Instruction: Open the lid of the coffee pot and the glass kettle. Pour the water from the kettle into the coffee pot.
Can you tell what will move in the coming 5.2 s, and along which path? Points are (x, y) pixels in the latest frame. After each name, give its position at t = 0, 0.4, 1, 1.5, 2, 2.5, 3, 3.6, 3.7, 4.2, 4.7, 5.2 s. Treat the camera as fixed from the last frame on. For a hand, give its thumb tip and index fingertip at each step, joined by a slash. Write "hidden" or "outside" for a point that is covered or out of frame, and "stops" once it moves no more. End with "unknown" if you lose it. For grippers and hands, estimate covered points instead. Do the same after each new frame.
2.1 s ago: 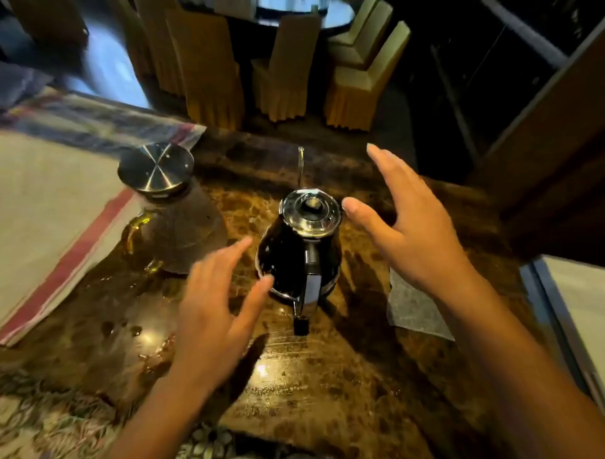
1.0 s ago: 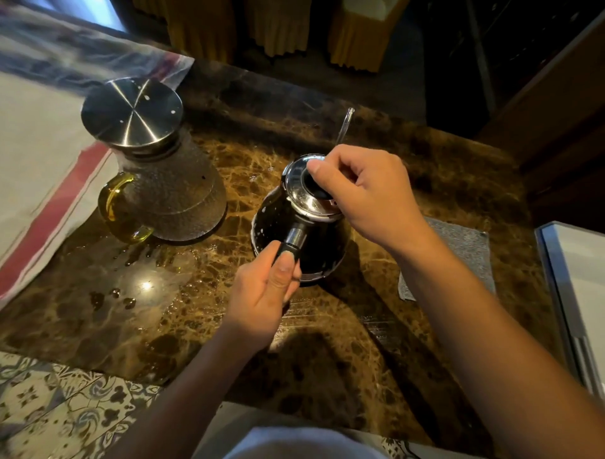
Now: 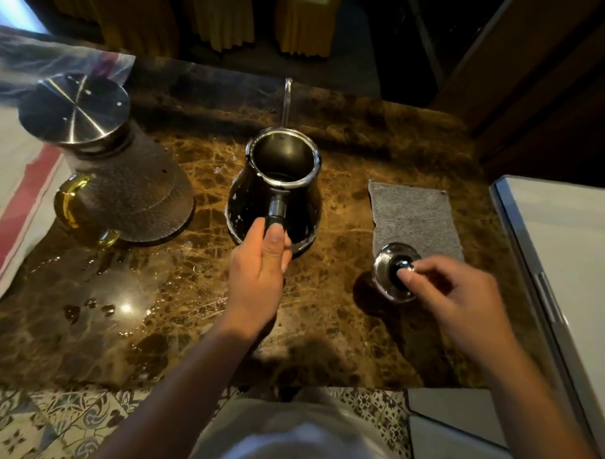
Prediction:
chrome coffee pot lid with knob: (397, 272) (374, 327) (378, 337) stops
textured glass kettle with yellow handle: (130, 185) (130, 185) (130, 185) (130, 185) (130, 185) (127, 197) (128, 187) (129, 168) (130, 171) (133, 172) (129, 177) (128, 174)
flat round steel kettle lid: (75, 110) (75, 110) (75, 110) (75, 110) (75, 110) (75, 110) (63, 110) (62, 12) (67, 13) (254, 207) (318, 333) (313, 348)
left hand: (278, 224)/(292, 245) (283, 227)/(288, 236) (279, 226)/(286, 239) (192, 227)/(150, 196) (23, 207)/outside (68, 201)/(65, 178) (71, 201)/(76, 168) (69, 197)/(82, 171) (71, 198)/(83, 171) (75, 198)/(87, 176) (68, 192)/(83, 178) (65, 186)/(77, 178)
right hand: (407, 277)/(403, 278) (381, 331)/(379, 322) (382, 341)/(381, 330) (375, 266)/(374, 215) (112, 152)/(106, 60) outside (29, 140)/(8, 57) (1, 10)/outside outside (235, 235)/(241, 153) (287, 356)/(303, 289) (284, 368)/(301, 306)

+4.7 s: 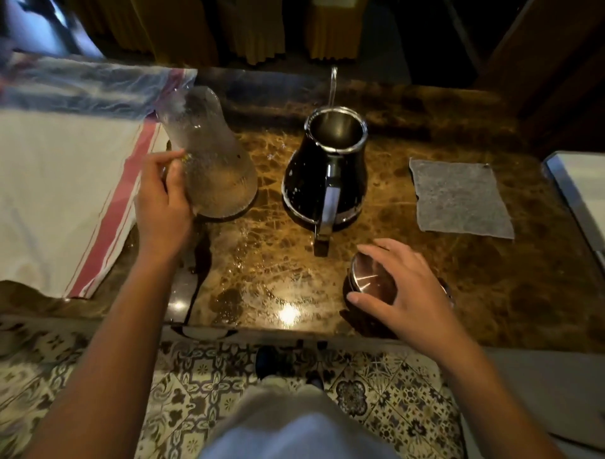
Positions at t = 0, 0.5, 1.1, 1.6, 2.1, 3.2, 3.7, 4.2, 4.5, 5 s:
textured glass kettle with yellow handle: (210, 156) (208, 154) (207, 154) (208, 154) (206, 154) (198, 147) (225, 140) (227, 134) (226, 131) (226, 118)
flat round steel kettle lid: (373, 277) (368, 294) (361, 297) (369, 289) stops
left hand: (174, 164)/(182, 154) (171, 160)/(176, 156) (170, 159)/(175, 154) (172, 158)/(175, 152) (172, 163)/(171, 156) (158, 86)/(150, 113) (225, 68)/(198, 92) (247, 72)/(224, 82) (260, 69)/(226, 79) (275, 69)/(232, 66)
right hand: (347, 296)/(357, 243) (343, 314)/(354, 262) (336, 316)/(348, 265) (345, 261)/(357, 231) (328, 173)/(311, 201) (332, 170)/(320, 202) stops

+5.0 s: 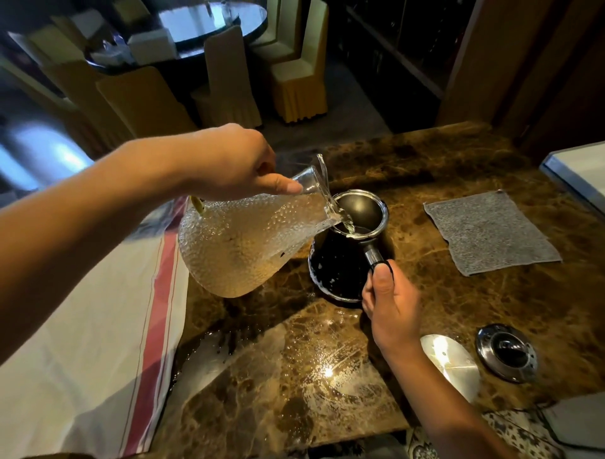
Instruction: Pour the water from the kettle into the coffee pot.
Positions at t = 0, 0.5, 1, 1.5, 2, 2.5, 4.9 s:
left hand: (306, 191)/(258, 191) (309, 187)/(257, 183) (310, 187)/(254, 184) (310, 189)/(254, 186) (317, 186)/(265, 178) (319, 185)/(266, 173) unknown

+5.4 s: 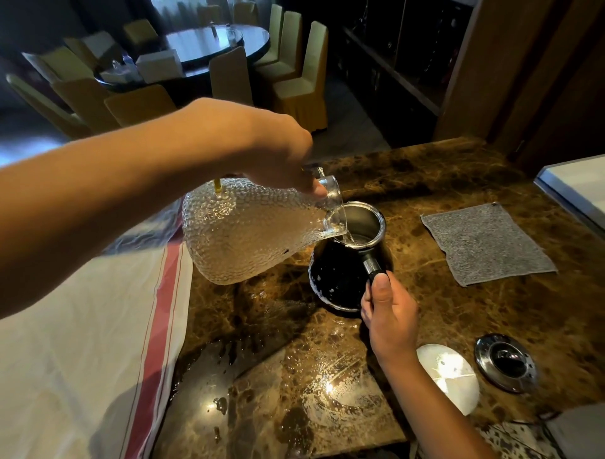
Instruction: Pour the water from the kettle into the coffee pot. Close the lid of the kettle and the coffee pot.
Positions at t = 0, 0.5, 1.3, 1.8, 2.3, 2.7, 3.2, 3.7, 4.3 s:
black gooseneck coffee pot: (349, 260) (349, 261) (345, 262) (340, 264) (339, 263) stops
textured glass kettle with yellow handle: (259, 227) (260, 226) (261, 232) (215, 238) (210, 261) (214, 268) (214, 276) (213, 275) (200, 272)
flat round steel kettle lid: (448, 378) (448, 378) (448, 378) (448, 378) (448, 378) (448, 378) (448, 378) (435, 377) (292, 344)
left hand: (324, 189)/(279, 177) (325, 189)/(284, 172) (286, 186)/(246, 200) (170, 195)/(178, 231) (167, 247)/(193, 276) (176, 261)/(195, 293) (195, 283)/(215, 308) (201, 280)/(215, 303) (192, 275)/(217, 313)
right hand: (378, 272)/(367, 301) (378, 272)/(366, 302) (378, 271)/(365, 300) (375, 271)/(363, 298) (377, 269)/(364, 298) (378, 268)/(363, 298) (380, 272)/(363, 298) (400, 369)/(418, 326) (284, 370)/(272, 304)

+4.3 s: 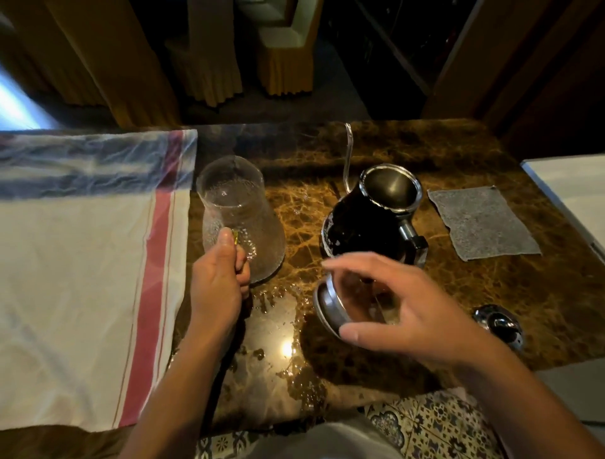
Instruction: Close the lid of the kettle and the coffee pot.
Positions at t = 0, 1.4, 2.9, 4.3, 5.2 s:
black gooseneck coffee pot: (372, 220) (372, 220) (418, 230) (376, 236) (380, 239)
chrome coffee pot lid with knob: (499, 326) hidden (509, 330) (484, 222) (378, 201)
textured glass kettle with yellow handle: (241, 221) (246, 240) (259, 235) stops
flat round steel kettle lid: (348, 305) (220, 180) (235, 182) stops
left hand: (221, 225)/(246, 269) (223, 232)/(244, 262) (443, 249)/(437, 231) (361, 258)/(351, 235) (364, 258)/(352, 239)
right hand: (342, 330)/(323, 263) (202, 196)/(200, 160) (516, 335)/(511, 320) (506, 203)/(496, 216) (382, 177)/(381, 187)

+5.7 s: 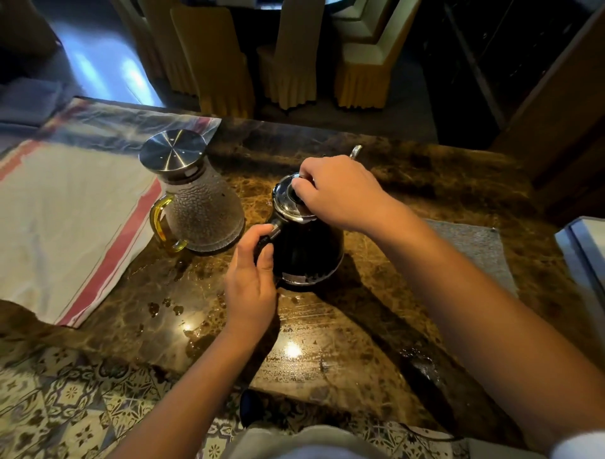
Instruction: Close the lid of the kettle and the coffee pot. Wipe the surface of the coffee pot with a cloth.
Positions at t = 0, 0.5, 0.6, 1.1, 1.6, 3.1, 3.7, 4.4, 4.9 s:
black gooseneck coffee pot: (306, 238) (324, 245) (325, 245) (331, 246) (325, 250) (313, 241) (311, 237) (326, 236) (319, 238)
chrome coffee pot lid with knob: (296, 197) (307, 196) (308, 196) (324, 196) stops
small gray cloth: (473, 251) (473, 251) (473, 251) (473, 251) (473, 251) (401, 226) (407, 248) (412, 234) (347, 207)
left hand: (267, 247)/(266, 224) (301, 260)/(298, 235) (299, 259)/(296, 237) (304, 246)/(303, 231) (346, 192)/(334, 178) (336, 183)/(334, 184) (335, 179)/(334, 180) (331, 177)/(330, 177) (329, 178)/(329, 176)
right hand: (292, 175)/(300, 188) (307, 181)/(311, 187) (318, 184)/(315, 169) (376, 209)/(376, 176) (456, 258)/(471, 237) (420, 225)/(413, 215) (438, 250)/(418, 228) (416, 215)/(413, 208) (348, 221)/(343, 197)

